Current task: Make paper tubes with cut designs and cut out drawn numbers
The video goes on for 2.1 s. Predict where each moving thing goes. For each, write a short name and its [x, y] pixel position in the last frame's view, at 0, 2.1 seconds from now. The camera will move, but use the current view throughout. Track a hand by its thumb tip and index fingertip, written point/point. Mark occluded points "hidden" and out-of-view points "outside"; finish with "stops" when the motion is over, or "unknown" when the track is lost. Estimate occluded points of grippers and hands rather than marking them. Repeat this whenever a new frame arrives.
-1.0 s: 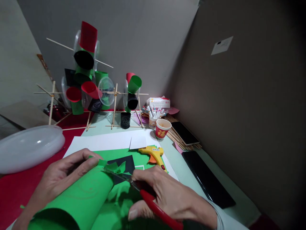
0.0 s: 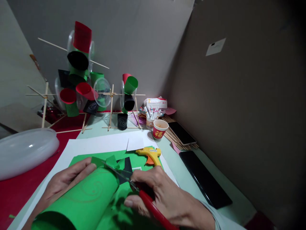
red-handled scissors: [142, 194] [153, 171]
left hand: [97, 170]/[93, 163] [107, 167]/[105, 170]
right hand: [123, 206]/[142, 196] [149, 168]/[142, 182]

